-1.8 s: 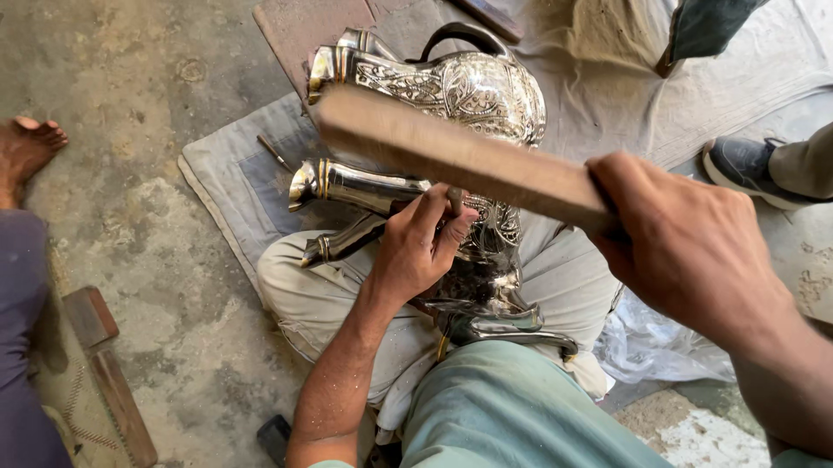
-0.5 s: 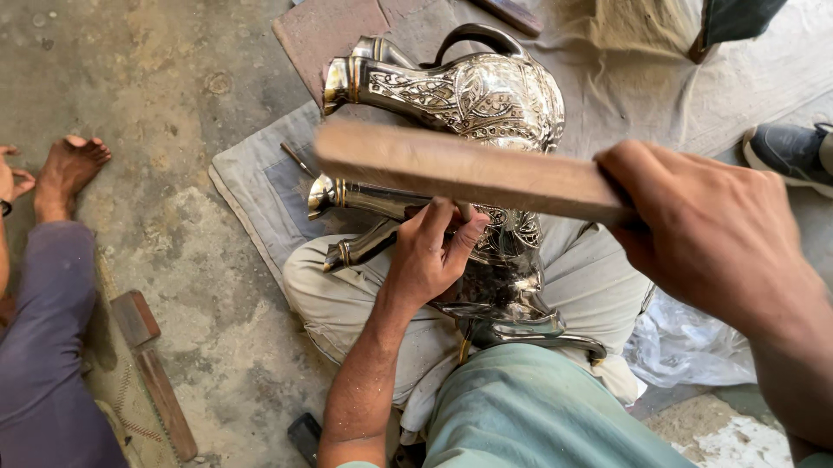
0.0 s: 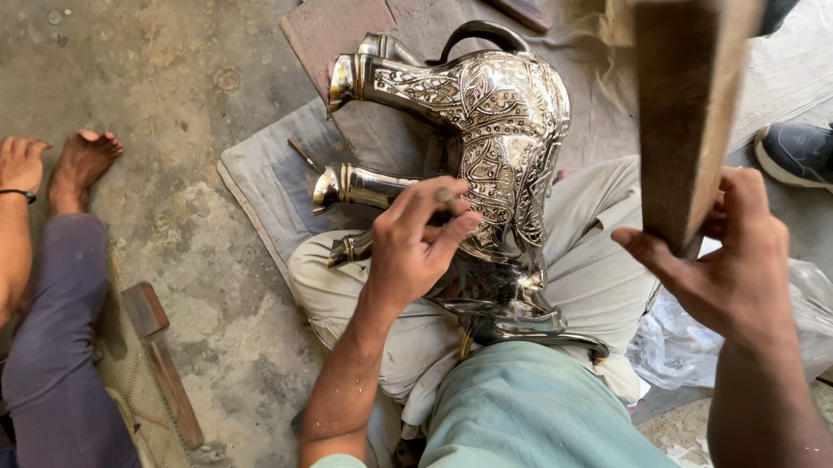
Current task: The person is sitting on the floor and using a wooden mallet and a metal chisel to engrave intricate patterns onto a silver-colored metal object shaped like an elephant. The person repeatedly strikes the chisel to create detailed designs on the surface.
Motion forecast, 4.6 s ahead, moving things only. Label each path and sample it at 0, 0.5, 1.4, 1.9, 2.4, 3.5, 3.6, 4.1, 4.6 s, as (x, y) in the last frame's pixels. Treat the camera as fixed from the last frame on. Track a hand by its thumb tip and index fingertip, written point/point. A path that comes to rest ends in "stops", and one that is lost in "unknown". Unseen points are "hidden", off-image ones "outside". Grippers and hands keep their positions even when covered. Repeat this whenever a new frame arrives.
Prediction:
wooden mallet stick: (686, 137) (663, 165) (633, 183) (518, 177) (545, 167) (596, 172) (638, 148) (657, 160) (545, 130)
metal chisel: (452, 203) (522, 206) (407, 233) (421, 230) (434, 224) (452, 213) (482, 205) (427, 215) (432, 235)
left hand: (472, 218)/(459, 189) (527, 234)/(528, 189) (433, 230)/(407, 219) (443, 228)/(424, 219) (451, 231)/(432, 205) (476, 228)/(461, 194) (487, 223)/(490, 190) (457, 224)/(441, 208) (459, 237)/(440, 229)
right hand: (618, 236)/(682, 179) (655, 221)/(683, 200) (648, 191)/(624, 140) (592, 169)/(538, 137) (610, 166)/(575, 110) (662, 177)/(633, 132) (664, 200)/(644, 161) (698, 189)/(703, 157) (625, 159)/(611, 112)

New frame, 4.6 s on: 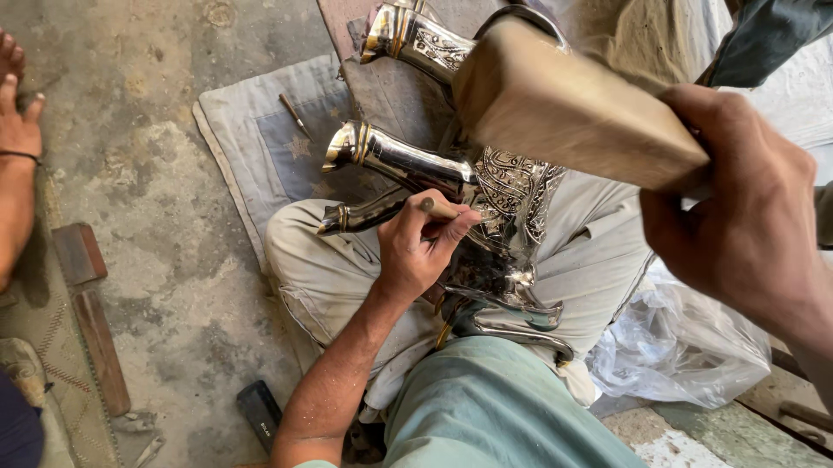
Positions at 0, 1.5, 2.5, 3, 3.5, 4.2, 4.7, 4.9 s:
wooden mallet stick: (592, 120) (667, 240) (734, 196) (585, 181) (638, 152) (646, 178) (666, 203) (632, 237)
metal chisel: (445, 211) (551, 218) (544, 208) (498, 208) (453, 209) (511, 210) (541, 205) (579, 236)
left hand: (473, 217)/(454, 207) (530, 211)/(556, 201) (514, 210)/(551, 190) (482, 223)/(468, 191) (475, 219)/(457, 201) (506, 228)/(509, 192) (544, 232)/(549, 191) (553, 245)/(584, 223)
right hand: (663, 161)/(667, 111) (640, 246)/(656, 239) (656, 214)/(675, 207) (665, 170)/(661, 144) (672, 188)/(663, 150) (675, 190)/(697, 170) (677, 235)/(692, 219) (626, 275)/(646, 254)

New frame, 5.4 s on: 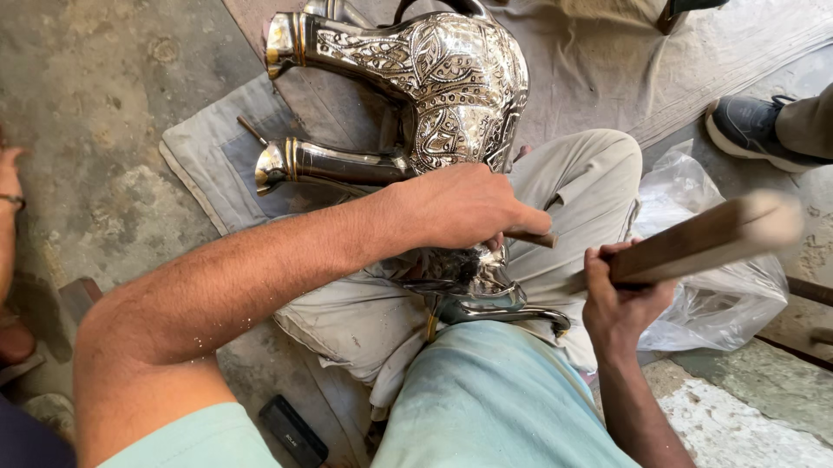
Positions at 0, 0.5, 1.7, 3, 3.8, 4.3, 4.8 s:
wooden mallet stick: (683, 247) (589, 204) (650, 179) (684, 136) (667, 279) (556, 193) (676, 203)
metal chisel: (528, 237) (492, 202) (495, 202) (472, 197) (522, 239) (496, 197) (503, 203)
left hand: (508, 238)/(533, 224) (487, 221)/(496, 183) (493, 226)/(497, 194) (478, 222)/(475, 182) (499, 240)/(511, 231) (478, 213)/(505, 182) (481, 211)/(509, 190)
right hand: (595, 254)/(625, 240) (611, 213)/(597, 205) (622, 219)/(634, 206) (581, 209)/(605, 181) (559, 250)/(587, 245) (562, 232)/(585, 210) (577, 218)/(604, 213)

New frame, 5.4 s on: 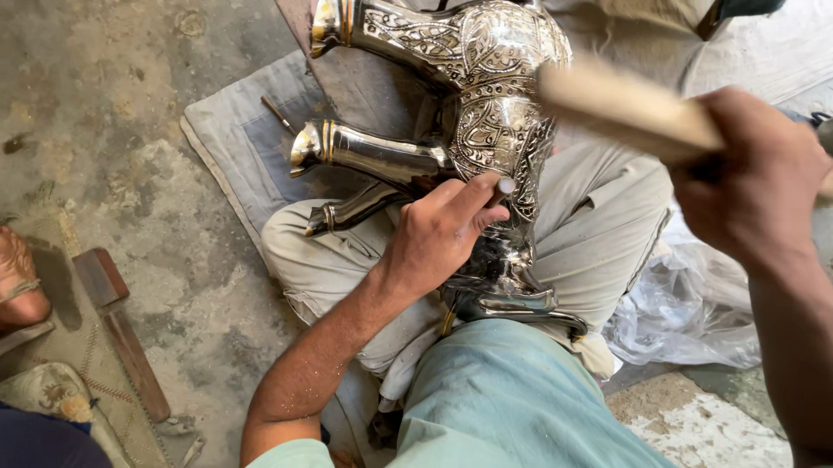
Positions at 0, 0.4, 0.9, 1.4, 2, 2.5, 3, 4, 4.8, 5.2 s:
wooden mallet stick: (644, 117) (717, 119) (650, 162) (665, 146) (677, 189) (659, 162) (747, 160) (700, 195) (715, 192) (724, 192)
metal chisel: (498, 192) (504, 187) (504, 189) (510, 190) (437, 159) (499, 197) (509, 198) (517, 199) (524, 203) (527, 204)
left hand: (507, 213)/(500, 174) (509, 211)/(505, 171) (507, 212)/(506, 174) (509, 215)/(513, 168) (464, 188)/(448, 149) (488, 221)/(500, 177) (494, 222)/(508, 181) (493, 218)/(518, 186) (492, 216)/(522, 187) (486, 207)/(532, 189)
right hand: (689, 153)/(693, 142) (667, 162)/(687, 144) (653, 154)/(685, 155) (680, 163)/(686, 165) (630, 244)/(684, 237) (612, 247)/(650, 215) (623, 226)/(635, 209) (603, 241)/(637, 225) (586, 262)/(632, 241) (586, 270)/(651, 228)

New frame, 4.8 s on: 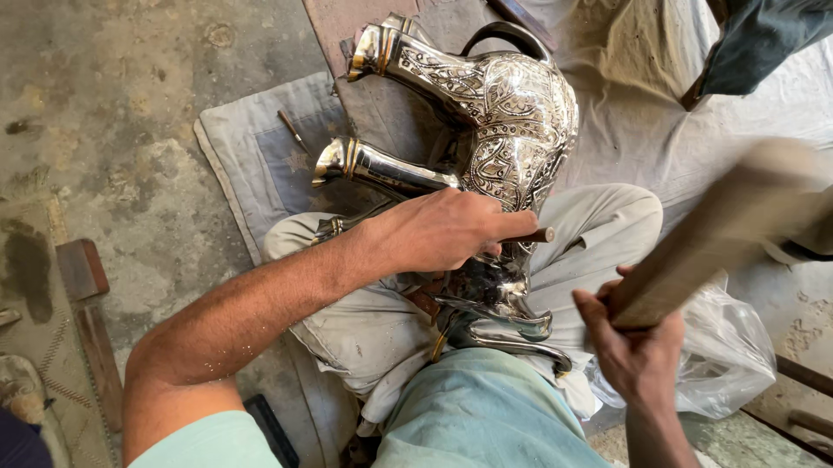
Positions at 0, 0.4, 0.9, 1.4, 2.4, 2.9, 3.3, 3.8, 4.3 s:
wooden mallet stick: (696, 244) (704, 245) (635, 245) (610, 223) (750, 185) (731, 182) (589, 194) (572, 187) (716, 132)
metal chisel: (527, 237) (530, 238) (533, 239) (524, 211) (501, 210) (505, 207) (506, 206) (498, 207) (481, 199)
left hand: (496, 246)/(526, 221) (491, 236)/(535, 224) (491, 232)/(536, 223) (502, 222)/(544, 199) (487, 234)/(505, 191) (489, 232)/(508, 189) (494, 231)/(515, 189) (493, 232)/(509, 188) (477, 226)/(480, 184)
right hand: (577, 298)/(620, 282) (577, 305)/(638, 271) (562, 298)/(614, 270) (565, 289)/(602, 270) (613, 225)/(643, 206) (597, 223)/(622, 208) (612, 217)/(624, 207) (624, 237)/(636, 223) (630, 222)/(682, 185)

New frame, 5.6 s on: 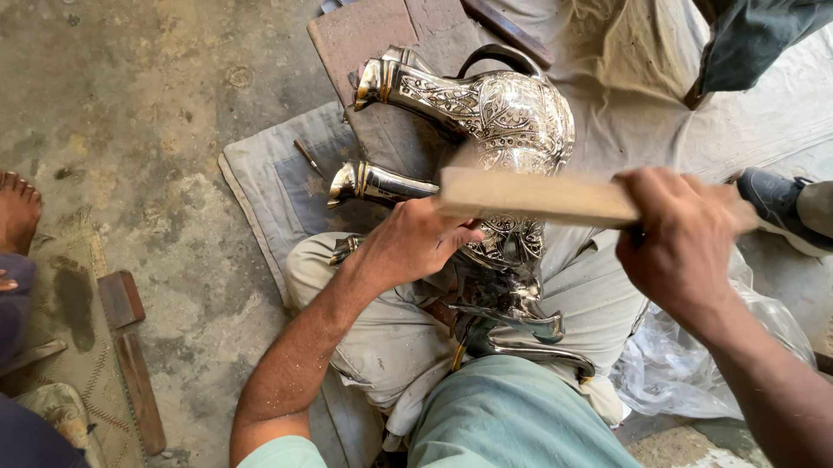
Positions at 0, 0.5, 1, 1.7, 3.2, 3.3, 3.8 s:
wooden mallet stick: (579, 202) (586, 187) (572, 216) (576, 212) (603, 204) (684, 184) (620, 196)
metal chisel: (466, 225) (487, 213) (485, 219) (458, 229) (481, 214) (482, 214) (487, 216)
right hand: (613, 214)/(629, 190) (603, 223)/(612, 208) (603, 244)/(627, 229) (598, 229)/(632, 206) (619, 212)/(633, 194) (617, 209)/(632, 190) (632, 211)/(637, 195)

